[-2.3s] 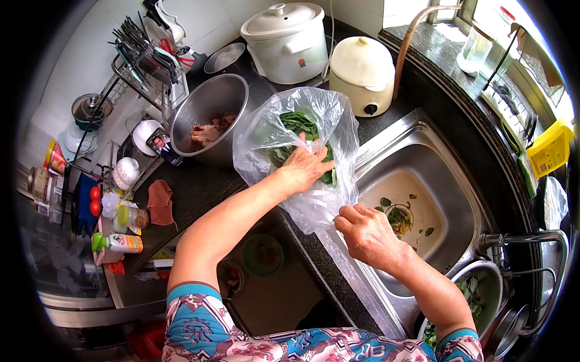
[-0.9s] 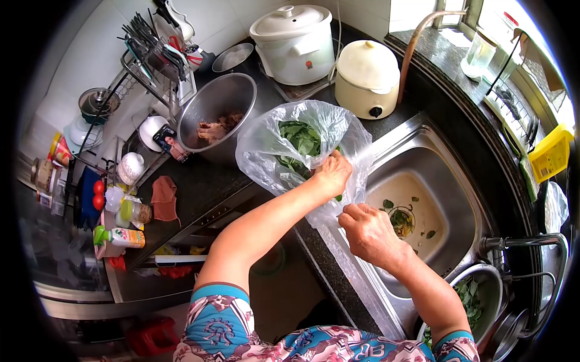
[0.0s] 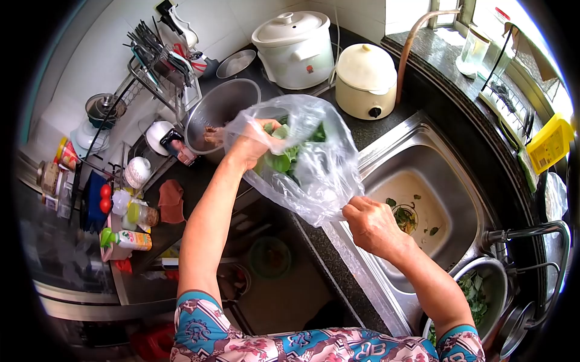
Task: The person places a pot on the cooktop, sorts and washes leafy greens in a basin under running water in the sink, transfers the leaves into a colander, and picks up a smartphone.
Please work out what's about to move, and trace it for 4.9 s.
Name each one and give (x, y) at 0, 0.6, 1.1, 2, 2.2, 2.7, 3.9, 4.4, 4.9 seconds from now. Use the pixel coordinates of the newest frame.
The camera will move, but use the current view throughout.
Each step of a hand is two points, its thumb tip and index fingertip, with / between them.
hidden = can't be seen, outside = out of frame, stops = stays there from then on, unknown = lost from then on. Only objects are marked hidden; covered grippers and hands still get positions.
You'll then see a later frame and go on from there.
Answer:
handful of leafy greens: (282, 149) (306, 224) (402, 307) (465, 337) (461, 334) (466, 332) hidden hidden hidden
pile of leafy greens: (471, 295) (471, 295) (471, 295) (471, 295) (471, 295) (471, 295) (459, 314) stops
left hand: (288, 143)/(288, 133) (309, 219)/(316, 203) (406, 309)/(417, 294) (470, 327)/(472, 327) (470, 314)/(472, 320) (473, 305)/(474, 312) (457, 309)/(461, 301) (464, 316)/(462, 314) (471, 332)/(470, 328)
right hand: (354, 222)/(351, 218) (363, 239)/(363, 223) (432, 306)/(428, 287) (485, 338)/(482, 338) (486, 334)/(482, 336) (481, 331)/(476, 332) (487, 316)/(488, 312) (463, 334)/(466, 331) (477, 338)/(474, 337)

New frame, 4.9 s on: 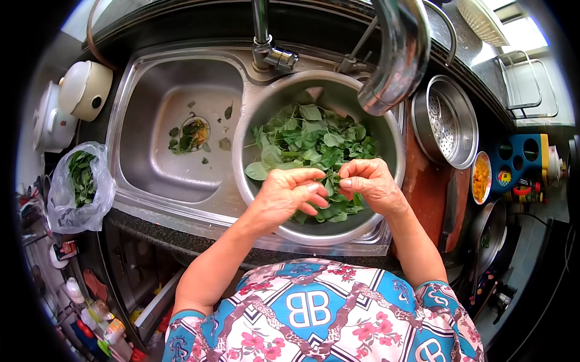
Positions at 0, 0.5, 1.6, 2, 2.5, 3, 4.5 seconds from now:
pile of leafy greens: (313, 158) (313, 158) (313, 158) (313, 158) (318, 155) (319, 160) (319, 169)
left hand: (317, 182)/(322, 175) (170, 136)/(187, 133) (293, 145)/(303, 142) (294, 134)/(294, 124) (284, 177)/(276, 141) (279, 173)/(280, 140) (289, 148)/(283, 114)
right hand: (343, 182)/(341, 183) (305, 106)/(310, 89) (297, 136)/(296, 141) (310, 173)/(315, 133) (354, 152)/(346, 136) (345, 133)/(352, 108) (360, 151)/(359, 125)

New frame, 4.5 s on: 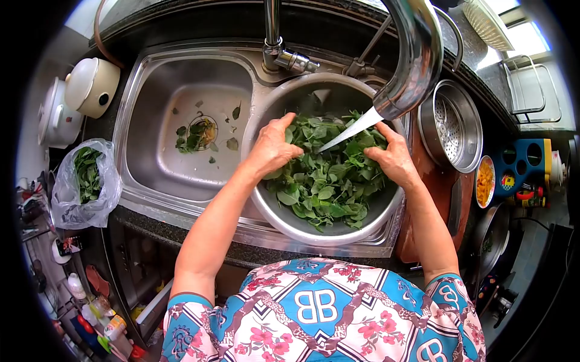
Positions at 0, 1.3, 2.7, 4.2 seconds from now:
pile of leafy greens: (326, 170) (326, 166) (326, 166) (338, 163)
left hand: (297, 150)/(292, 115) (268, 129)/(287, 128) (235, 321)/(245, 319) (224, 303)/(224, 297)
right hand: (367, 154)/(366, 128) (316, 129)/(310, 126) (336, 179)/(334, 166) (340, 176)/(334, 168)

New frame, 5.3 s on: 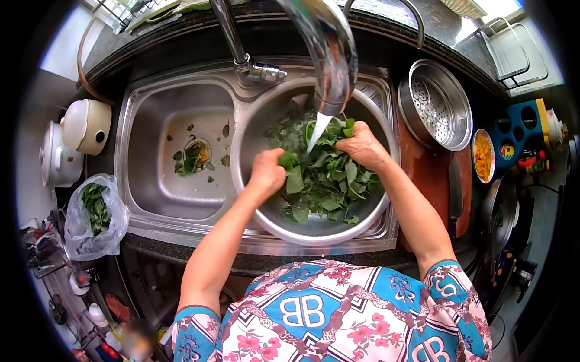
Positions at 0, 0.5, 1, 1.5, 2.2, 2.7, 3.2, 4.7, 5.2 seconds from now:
left hand: (279, 171)/(285, 159) (288, 179)/(281, 140) (270, 178)/(279, 160) (289, 189)/(292, 155) (275, 184)/(280, 172) (273, 191)/(278, 176) (300, 175)/(294, 140) (292, 159)/(296, 138) (293, 182)/(301, 153)
right hand: (337, 146)/(331, 141) (341, 159)/(343, 124) (341, 139)/(337, 131) (346, 142)/(349, 131) (350, 148)/(344, 126) (337, 163)/(336, 159) (331, 152)/(329, 116) (326, 147)/(316, 122) (338, 198)/(336, 194)

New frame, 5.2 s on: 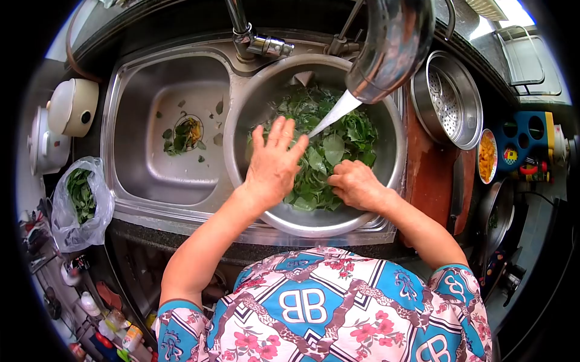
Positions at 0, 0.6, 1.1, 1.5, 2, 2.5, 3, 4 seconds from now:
left hand: (293, 168)/(303, 137) (313, 189)/(322, 174) (329, 192)/(332, 175) (334, 196)/(332, 190) (171, 153)/(176, 152) (184, 144)/(184, 137) (290, 186)/(292, 140) (289, 146)/(283, 130)
right hand: (339, 187)/(337, 183) (346, 185)/(345, 184) (358, 182)/(350, 178) (340, 188)/(336, 194) (341, 184)/(333, 168) (370, 144)/(367, 131) (346, 149)/(353, 105) (335, 146)/(347, 105)

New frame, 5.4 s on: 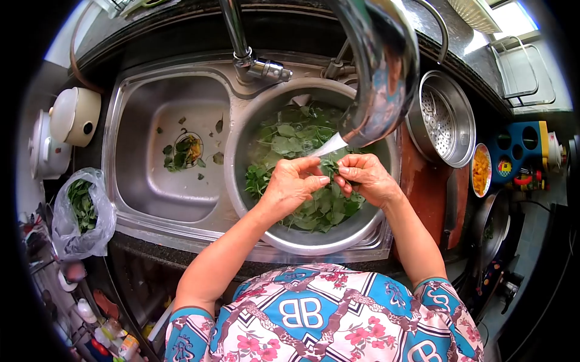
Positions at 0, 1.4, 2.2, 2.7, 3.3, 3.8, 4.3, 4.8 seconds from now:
small leafy sprig: (328, 169) (226, 186) (245, 212) (277, 192) (271, 202) (272, 211) (256, 206) hidden
left hand: (326, 178)/(324, 167) (221, 172)/(229, 168) (257, 192)/(263, 190) (284, 188)/(286, 187) (274, 183)/(281, 197) (283, 196)/(280, 202) (248, 161)/(263, 170) (297, 174)/(283, 144)
right hand: (341, 166)/(338, 172) (313, 191)/(307, 178) (295, 191)/(288, 178) (301, 185)/(292, 178) (287, 193)/(285, 194) (293, 194)/(293, 195) (308, 174)/(308, 166) (306, 171)/(308, 149)

